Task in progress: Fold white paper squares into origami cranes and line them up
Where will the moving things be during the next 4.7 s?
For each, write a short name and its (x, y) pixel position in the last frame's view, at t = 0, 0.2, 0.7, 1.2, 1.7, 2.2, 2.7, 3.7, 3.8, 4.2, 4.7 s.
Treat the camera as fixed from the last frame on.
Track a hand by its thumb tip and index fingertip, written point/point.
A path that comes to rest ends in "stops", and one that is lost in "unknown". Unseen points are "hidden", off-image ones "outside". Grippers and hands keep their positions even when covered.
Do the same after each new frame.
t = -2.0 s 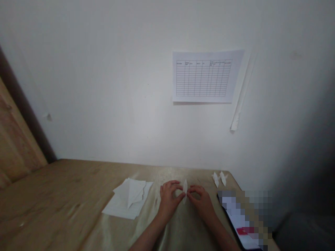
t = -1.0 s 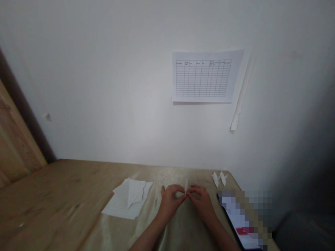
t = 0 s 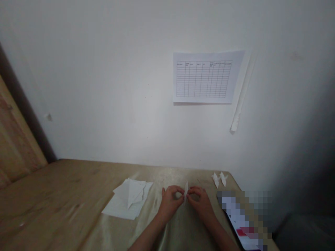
partly folded white paper crane: (186, 193) (186, 194) (186, 194) (185, 195) (186, 194) (185, 195) (186, 199) stops
right hand: (188, 195)/(187, 195) (188, 196)/(187, 195) (189, 195)/(188, 195) (188, 196)/(188, 196) (190, 195)/(189, 194) (190, 195)/(190, 194) (191, 199)/(189, 196) (190, 200)/(188, 201) (190, 200)/(188, 201) (190, 199)/(187, 200) (190, 198)/(188, 197)

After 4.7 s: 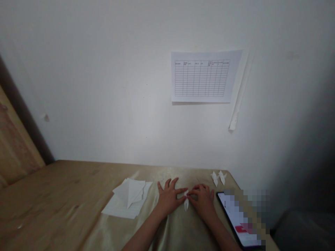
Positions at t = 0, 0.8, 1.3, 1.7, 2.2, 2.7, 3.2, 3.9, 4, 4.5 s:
left hand: (187, 198)/(187, 189) (186, 214)/(185, 189) (186, 201)/(186, 188) (186, 200)/(185, 187) (184, 195)/(185, 191) (185, 200)/(184, 190) (185, 210)/(183, 190) (184, 214)/(181, 189) (184, 214)/(181, 189) (182, 208)/(182, 191)
right hand: (189, 196)/(187, 196) (190, 197)/(188, 196) (188, 200)/(188, 196) (189, 208)/(188, 195) (189, 201)/(187, 198) (188, 200)/(187, 197) (187, 208)/(187, 196) (187, 214)/(186, 200) (187, 213)/(186, 197) (185, 210)/(187, 193)

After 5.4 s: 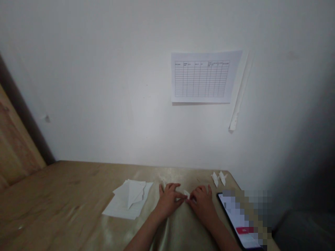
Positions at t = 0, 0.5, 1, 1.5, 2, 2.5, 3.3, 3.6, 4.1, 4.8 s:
left hand: (184, 201)/(187, 198) (185, 200)/(185, 193) (187, 203)/(186, 193) (184, 204)/(187, 198) (185, 206)/(186, 197) (186, 202)/(187, 198) (187, 197)/(187, 197) (185, 198)/(186, 197) (185, 198)/(185, 197) (185, 198)/(184, 192)

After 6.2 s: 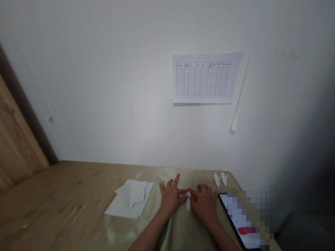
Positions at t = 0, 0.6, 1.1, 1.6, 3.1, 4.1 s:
partly folded white paper crane: (188, 200) (189, 199) (189, 200) (189, 200) (189, 199) (192, 194)
right hand: (192, 197)/(189, 190) (193, 196)/(190, 194) (192, 196)/(190, 195) (193, 198)/(188, 190) (192, 197)/(191, 198) (195, 195)/(194, 197)

